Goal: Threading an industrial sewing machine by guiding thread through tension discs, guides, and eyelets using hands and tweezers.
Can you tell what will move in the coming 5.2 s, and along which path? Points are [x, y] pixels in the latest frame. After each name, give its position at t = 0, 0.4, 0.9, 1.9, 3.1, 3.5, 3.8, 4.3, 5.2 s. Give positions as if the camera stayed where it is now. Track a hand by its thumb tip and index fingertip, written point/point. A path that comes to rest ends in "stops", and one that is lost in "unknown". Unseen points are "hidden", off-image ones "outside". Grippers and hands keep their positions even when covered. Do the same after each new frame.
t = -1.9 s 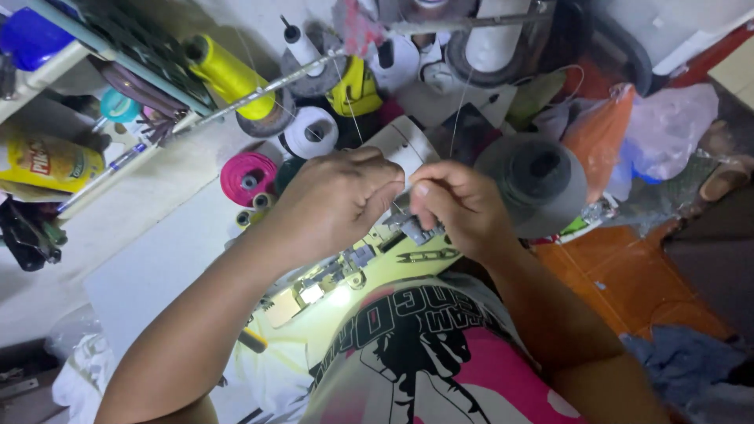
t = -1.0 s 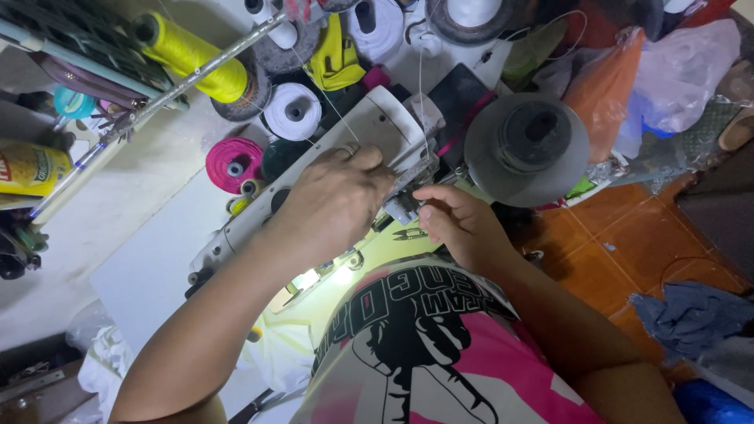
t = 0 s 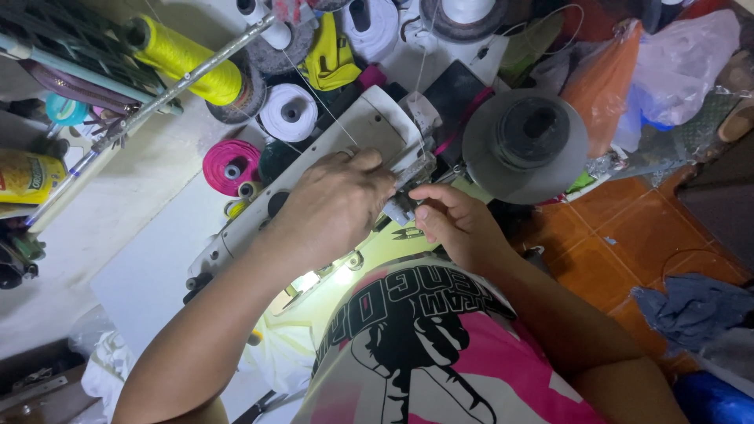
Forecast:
white sewing thread: [394, 188] [395, 189] [393, 188] [391, 188] [393, 188] [394, 190] [401, 200] [416, 219] [421, 216]
left hand: [384, 195]/[381, 201] [393, 190]/[382, 208] [397, 190]/[381, 209] [397, 187]/[381, 203] [385, 188]/[382, 201] [392, 190]/[389, 193] [375, 239]/[377, 194] [421, 282]/[423, 269] [443, 263]/[445, 255]
right hand: [421, 213]/[412, 198] [421, 213]/[410, 199] [419, 213]/[411, 198] [419, 213]/[411, 198] [405, 206]/[393, 192] [404, 199]/[396, 200] [428, 223]/[418, 234] [433, 228]/[433, 235] [450, 235]/[447, 236]

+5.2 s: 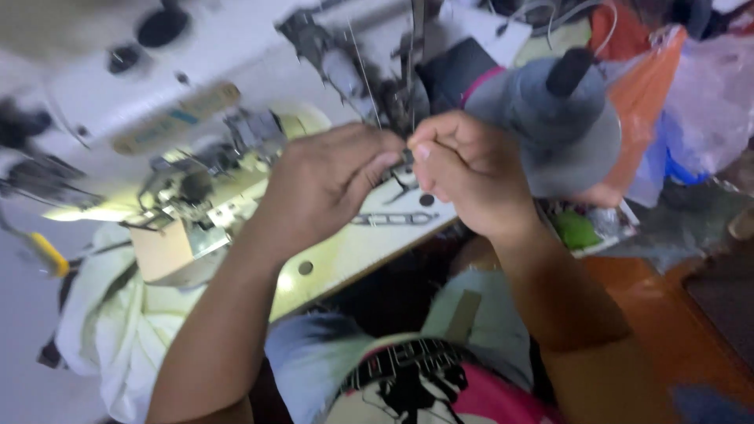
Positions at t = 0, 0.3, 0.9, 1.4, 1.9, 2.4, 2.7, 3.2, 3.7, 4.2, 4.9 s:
white sewing thread: [383, 127] [378, 146] [374, 154] [395, 160] [397, 153] [393, 149] [390, 126] [379, 2] [357, 52] stops
curved metal tweezers: hidden hidden hidden [450, 172] [435, 165] [426, 160] [432, 154] [420, 46] [395, 50] [392, 51] [397, 59]
left hand: [398, 158]/[406, 155] [378, 168]/[380, 167] [372, 183]/[367, 184] [394, 189]/[391, 181] [385, 169]/[379, 175] [386, 162]/[377, 167] [375, 154]/[373, 156] outside [312, 266]/[313, 260] [302, 271]/[301, 259] [305, 272]/[302, 261]
right hand: [422, 146]/[417, 147] [425, 202]/[401, 178] [405, 196]/[408, 193] [470, 189]/[459, 170] [473, 179]/[445, 157] [457, 174]/[456, 173] [475, 169]/[475, 168] [444, 65]/[464, 90] [419, 71]/[419, 88] [418, 71]/[420, 87] [420, 76]/[428, 96]

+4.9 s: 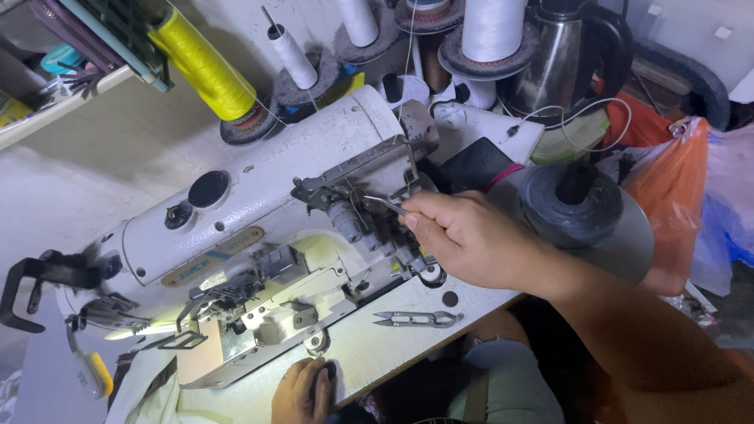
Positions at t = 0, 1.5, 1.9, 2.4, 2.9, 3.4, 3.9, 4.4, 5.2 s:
white sewing thread: [357, 200] [435, 364] [388, 276] [384, 273] [365, 255] [347, 243] [336, 242] [331, 241] [299, 248]
curved metal tweezers: [389, 205] [461, 380] [428, 228] [390, 225] [398, 222] [414, 218] [411, 221] [415, 219] [372, 220]
left hand: [325, 375]/[323, 362] [411, 326]/[424, 308] [359, 298]/[376, 289] [372, 284]/[387, 287] [370, 266]/[357, 293] [361, 250]/[342, 292] [347, 247]/[338, 291] [334, 245]/[333, 286] [306, 256]/[287, 288]
right hand: [410, 219]/[419, 232] [482, 401]/outside [458, 250]/[440, 237] [413, 240]/[397, 243] [418, 237]/[423, 245] [433, 233]/[441, 244] [431, 237]/[439, 247] [430, 235]/[441, 246] [389, 235]/[385, 241]

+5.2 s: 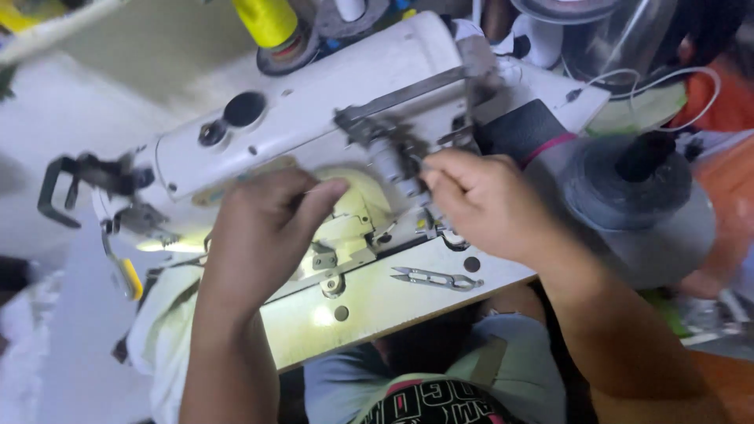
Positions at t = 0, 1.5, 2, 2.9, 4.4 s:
white sewing thread: [336, 179] [239, 264] [303, 294] [324, 289] [327, 256]
curved metal tweezers: [417, 161] [459, 256] [426, 307] [355, 324] [346, 306]
left hand: [345, 187]/[320, 219] [222, 277]/[215, 294] [287, 322]/[284, 331] [315, 306]/[325, 292] [332, 327]/[321, 265]
right hand: [433, 179]/[427, 187] [467, 275]/[450, 254] [440, 320]/[419, 311] [369, 336]/[353, 324] [352, 318]/[342, 333]

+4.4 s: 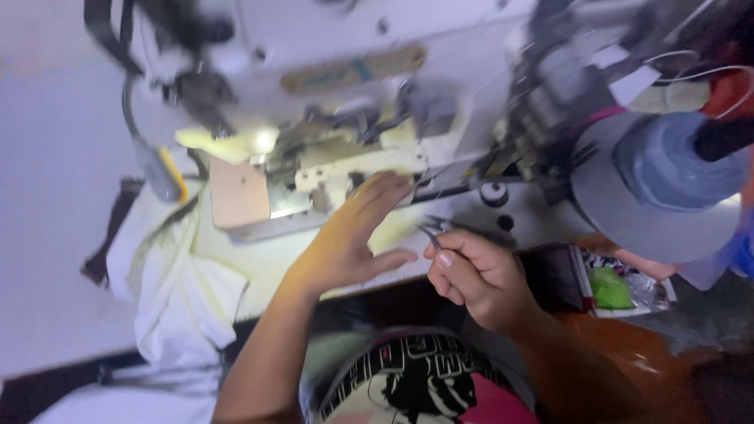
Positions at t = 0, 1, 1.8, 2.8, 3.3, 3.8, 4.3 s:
white sewing thread: [424, 180] [554, 72] [550, 75] [419, 168] [409, 173] [463, 194] [482, 171]
curved metal tweezers: [432, 240] [518, 163] [519, 141] [437, 128] [434, 96] [488, 238] [509, 216]
left hand: [418, 261]/[415, 190] [535, 96]/[543, 80] [543, 97]/[544, 72] [414, 211]/[420, 210] [409, 217]/[413, 212] [452, 210]/[459, 200] [477, 177]/[471, 197]
right hand: [442, 253]/[424, 269] [528, 148]/[508, 134] [524, 139]/[500, 132] [448, 144]/[464, 111] [442, 113]/[471, 91] [499, 264]/[485, 229] [522, 242]/[514, 219]

